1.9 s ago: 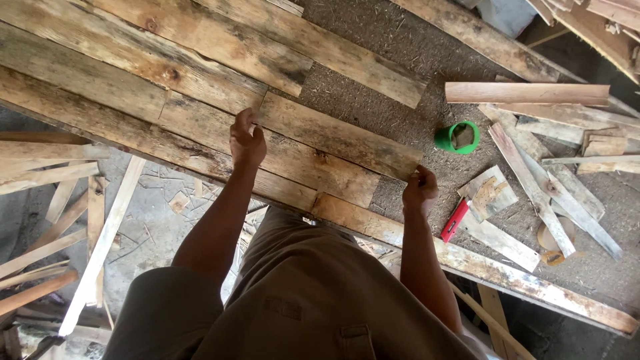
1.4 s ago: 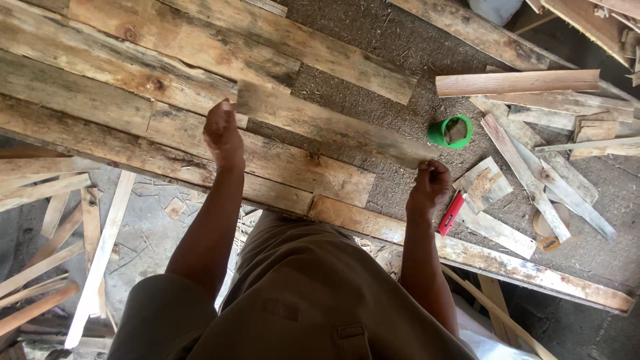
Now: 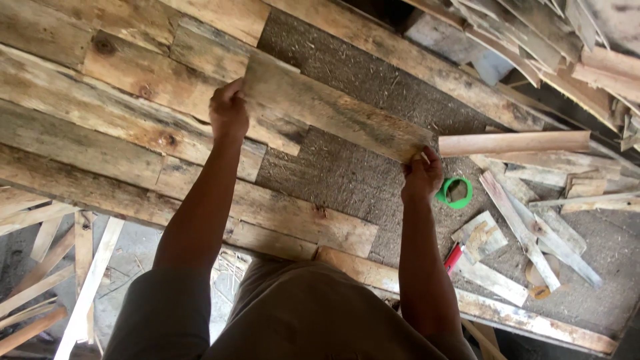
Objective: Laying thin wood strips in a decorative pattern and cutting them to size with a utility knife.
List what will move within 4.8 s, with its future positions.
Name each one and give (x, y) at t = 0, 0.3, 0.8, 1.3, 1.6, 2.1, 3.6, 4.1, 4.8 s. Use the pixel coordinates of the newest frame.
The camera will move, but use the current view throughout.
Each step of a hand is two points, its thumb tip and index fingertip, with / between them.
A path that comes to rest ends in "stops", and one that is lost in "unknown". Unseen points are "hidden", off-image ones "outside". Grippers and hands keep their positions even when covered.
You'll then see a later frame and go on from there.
wide grey-stained wood strip: (338, 110) (346, 66) (343, 51) (342, 51) (340, 46) (339, 45) (334, 37) stops
left hand: (239, 91)/(242, 80) (249, 53)/(251, 37) (253, 52)/(264, 32) (250, 51)/(265, 32) (248, 50)/(262, 31) (247, 50)/(262, 31) (251, 47)/(261, 31) (256, 44)/(260, 28) (337, 52)/(330, 22)
right hand: (417, 154)/(425, 146) (426, 125)/(436, 118) (422, 107)/(429, 99) (417, 105)/(418, 99) (413, 101)/(414, 95) (410, 105)/(419, 95) (373, 73)/(397, 48) stops

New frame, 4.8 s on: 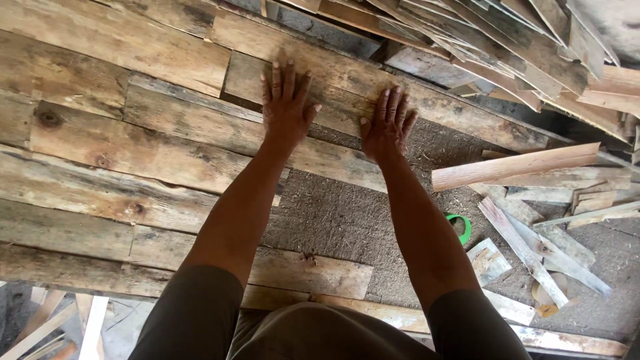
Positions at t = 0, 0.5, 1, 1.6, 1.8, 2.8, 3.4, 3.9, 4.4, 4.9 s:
wide grey-stained wood strip: (318, 98) (317, 102) (321, 104) (327, 112) (332, 106) stops
red utility knife: hidden hidden (453, 297) (453, 297) (461, 296) (496, 287) (444, 219) (396, 185) (421, 184) (403, 211)
left hand: (320, 103)/(309, 69) (322, 105)/(310, 71) (323, 107)/(311, 73) (328, 114)/(310, 75) (334, 145)/(306, 108) (352, 189)/(333, 156) stops
right hand: (363, 115)/(387, 88) (415, 126)/(418, 97) (398, 185)/(408, 168) (401, 256)/(407, 244) (437, 279)/(451, 271) (505, 281)/(498, 278) (444, 220)/(438, 209) (404, 186)/(399, 168) (416, 190)/(428, 176) (394, 215)/(410, 200)

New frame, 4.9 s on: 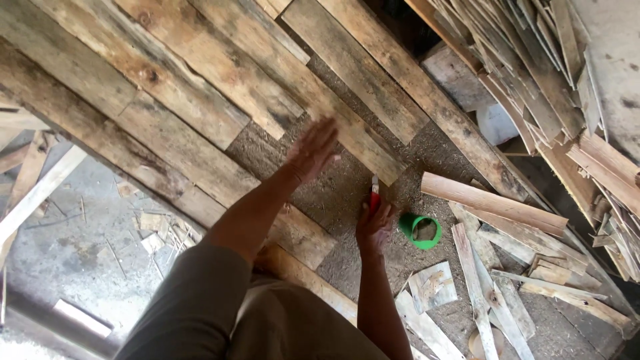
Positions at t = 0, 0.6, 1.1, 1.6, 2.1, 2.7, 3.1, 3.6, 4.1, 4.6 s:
red utility knife: (374, 200) (370, 184) (292, 97) (280, 85) (278, 86) (299, 102) (335, 152) (347, 167) stops
thin wood sliver: hidden hidden hidden hidden hidden hidden hidden (299, 103) (311, 121) (307, 175)
left hand: (340, 152)/(340, 119) (289, 109)/(276, 83) (291, 116)/(274, 85) (289, 115)/(273, 86) (289, 115)/(273, 87) (290, 114)/(273, 86) (290, 111)/(278, 82) (289, 112)/(283, 85) (289, 111)/(278, 81) (299, 114)/(286, 81)
right hand: (364, 202)/(383, 195) (365, 188)/(377, 176) (307, 113)/(303, 95) (298, 102)/(294, 85) (298, 102)/(293, 86) (321, 121)/(314, 106) (352, 162)/(350, 157) (314, 120)/(316, 115) (328, 132)/(329, 130) (365, 158)/(379, 127)

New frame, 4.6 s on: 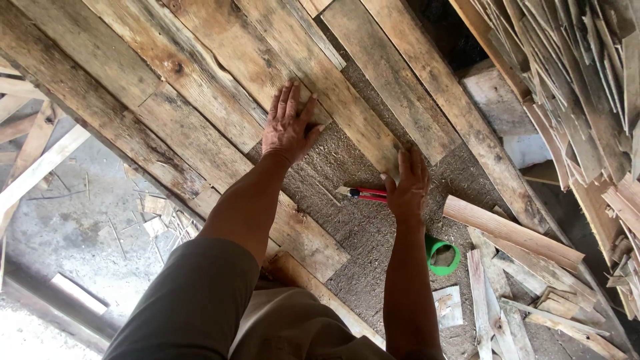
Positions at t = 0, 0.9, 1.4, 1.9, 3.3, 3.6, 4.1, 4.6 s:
right hand: (385, 176)/(404, 148) (379, 175)/(396, 151) (380, 173)/(395, 150) (379, 174)/(392, 152) (375, 209)/(375, 190) (377, 208)/(373, 187) (372, 207)/(367, 191) (363, 204)/(370, 191)

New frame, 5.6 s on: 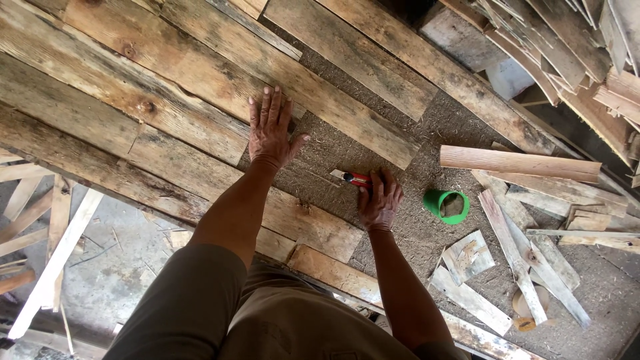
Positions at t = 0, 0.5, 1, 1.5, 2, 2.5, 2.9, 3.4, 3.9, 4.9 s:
red utility knife: (359, 180) (359, 180) (359, 180) (359, 179) (359, 180) (358, 179) (357, 180) (359, 181) (366, 185) (338, 207)
left hand: (311, 132)/(289, 93) (311, 132)/(289, 94) (310, 132)/(288, 93) (309, 132)/(288, 93) (309, 131)/(287, 93) (309, 132)/(287, 93) (308, 134)/(287, 95) (282, 180)/(274, 163) (196, 313)/(236, 326) (223, 225)/(243, 236)
right hand: (364, 186)/(373, 170) (361, 185)/(373, 170) (362, 185)/(372, 170) (362, 185)/(374, 171) (361, 185)/(373, 170) (361, 185)/(373, 171) (361, 186)/(373, 171) (363, 186)/(373, 173) (368, 188)/(377, 177) (324, 212)/(326, 209)

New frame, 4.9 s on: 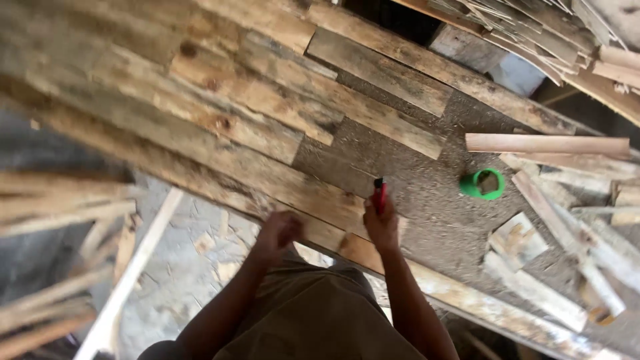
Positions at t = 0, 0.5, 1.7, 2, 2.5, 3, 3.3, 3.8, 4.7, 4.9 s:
red utility knife: (380, 198) (316, 193) (289, 96) (295, 79) (300, 73) (301, 74) (303, 76) (299, 72) stops
left hand: (285, 212)/(300, 224) (291, 197)/(301, 222) (283, 71)/(290, 51) (291, 75)/(298, 50) (293, 78)/(300, 52) (292, 75)/(300, 50) (291, 73)/(301, 50) stops
right hand: (368, 202)/(370, 200) (308, 198)/(302, 201) (283, 106)/(299, 87) (294, 88)/(303, 68) (297, 83)/(307, 62) (295, 84)/(311, 65) (299, 91)/(311, 68) (296, 88)/(306, 65) (298, 79)/(306, 60) (295, 78)/(305, 60)

